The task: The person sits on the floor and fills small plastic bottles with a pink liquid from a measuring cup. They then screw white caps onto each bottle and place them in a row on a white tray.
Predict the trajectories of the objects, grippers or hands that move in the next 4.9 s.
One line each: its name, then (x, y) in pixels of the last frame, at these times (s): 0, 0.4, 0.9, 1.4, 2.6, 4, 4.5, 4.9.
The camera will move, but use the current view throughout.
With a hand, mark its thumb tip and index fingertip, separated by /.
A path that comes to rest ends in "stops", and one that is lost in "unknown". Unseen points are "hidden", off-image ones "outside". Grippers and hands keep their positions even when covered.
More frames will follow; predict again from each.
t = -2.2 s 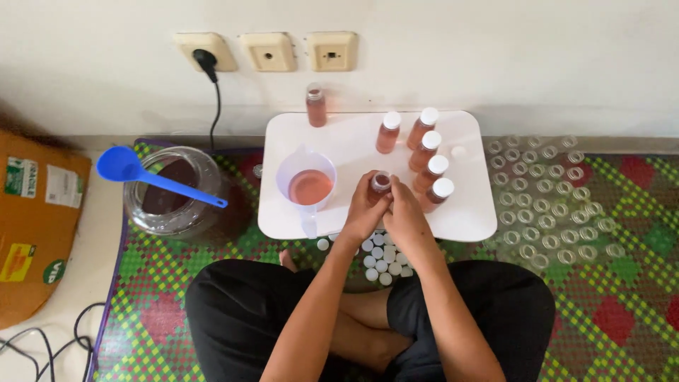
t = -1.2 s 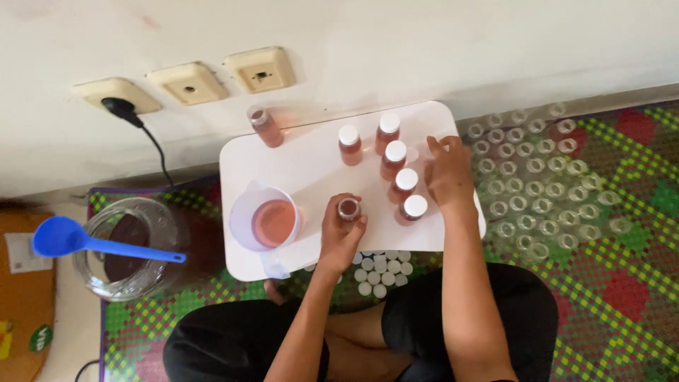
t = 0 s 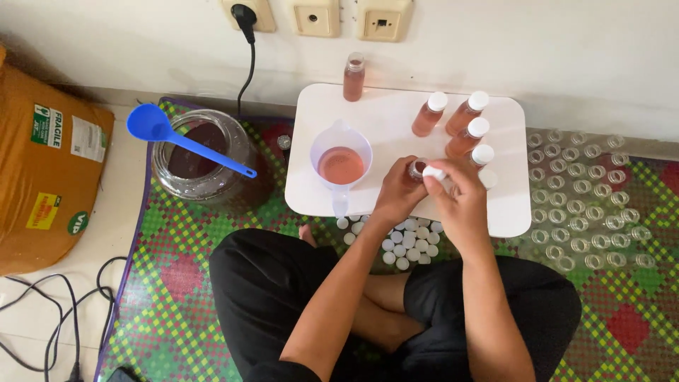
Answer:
small bottle of pink liquid: (413, 175) (415, 171) (414, 173) (415, 174) (417, 176) (424, 147) (426, 138) (427, 137)
white bottle cap: (433, 173) (426, 162) (421, 162) (421, 165) (422, 166) (432, 134) (433, 127) (435, 125)
left hand: (438, 183)/(426, 164) (437, 181)/(424, 163) (435, 179)/(424, 159) (432, 183)/(423, 161) (428, 184)/(424, 165) (432, 193)/(403, 146) (415, 173)/(399, 149) (425, 184)/(394, 150)
right hand: (425, 178)/(430, 165) (418, 169)/(430, 166) (415, 170)/(418, 161) (411, 171)/(423, 165) (410, 169)/(425, 155) (418, 143)/(438, 122) (419, 136)/(445, 112) (405, 138)/(430, 113)

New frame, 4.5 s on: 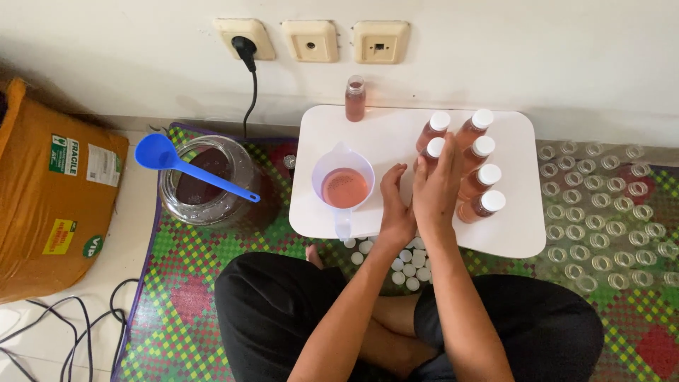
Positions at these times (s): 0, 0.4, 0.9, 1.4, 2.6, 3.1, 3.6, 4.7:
small bottle of pink liquid: (355, 100) (355, 100) (355, 100) (354, 100) (436, 193) (430, 200) stops
left hand: (420, 194)/(403, 171) (431, 205)/(397, 171) (419, 192)/(391, 164) (420, 193)/(387, 164) (409, 208)/(403, 178) (444, 218)/(422, 188) (444, 213)/(432, 183) (440, 213)/(430, 183)
right hand: (423, 157)/(448, 133) (407, 162)/(430, 137) (360, 118)/(381, 92) (347, 100)/(366, 95) (419, 196)/(442, 185) (420, 202)/(439, 188) (421, 220)/(446, 204) (480, 167)/(490, 146)

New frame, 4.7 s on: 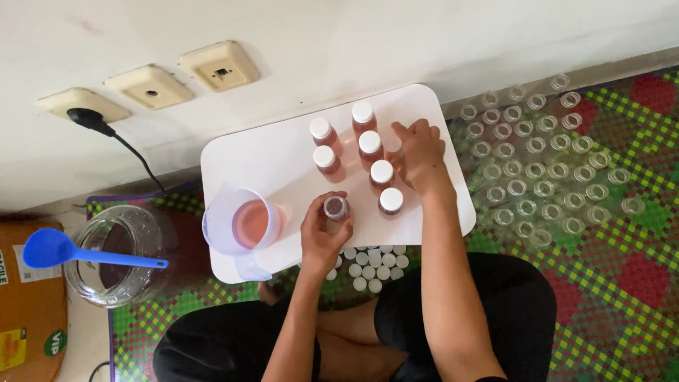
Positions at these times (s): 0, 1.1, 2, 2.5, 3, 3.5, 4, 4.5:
small bottle of pink liquid: (335, 211) (329, 212) (322, 220) (331, 217) stops
white bottle cap: hidden (322, 229) (323, 210) (332, 205) stops
right hand: (390, 156)/(396, 130) (310, 234)/(312, 205) (312, 218)/(322, 211) (321, 214)/(334, 203) (325, 215)/(339, 197) stops

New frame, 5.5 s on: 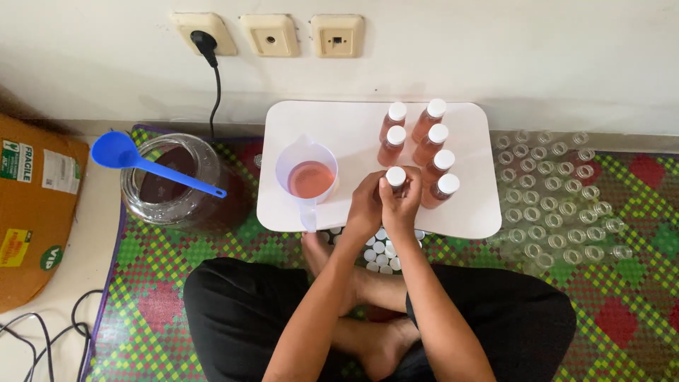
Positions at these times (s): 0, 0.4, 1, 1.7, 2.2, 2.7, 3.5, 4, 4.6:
small bottle of pink liquid: (393, 186) (392, 184) (392, 183) (392, 185) (391, 185) (391, 185) (391, 183) (386, 181) (385, 213)
white bottle cap: (396, 176) (396, 175) (395, 175) (395, 175) (395, 175) (394, 175) (394, 174) (388, 171) (388, 205)
left hand: (393, 192)/(393, 172) (394, 192)/(394, 172) (393, 192)/(392, 172) (393, 194)/(391, 173) (391, 192)/(391, 173) (391, 192)/(391, 175) (391, 190)/(392, 173) (388, 187)/(387, 175) (396, 213)/(391, 197)
right hand: (381, 180)/(397, 168) (390, 180)/(400, 162) (389, 180)/(398, 161) (386, 181)/(396, 164) (386, 181)/(400, 162) (385, 180)/(396, 163) (388, 180)/(399, 160) (379, 176)/(393, 160) (378, 211)/(391, 198)

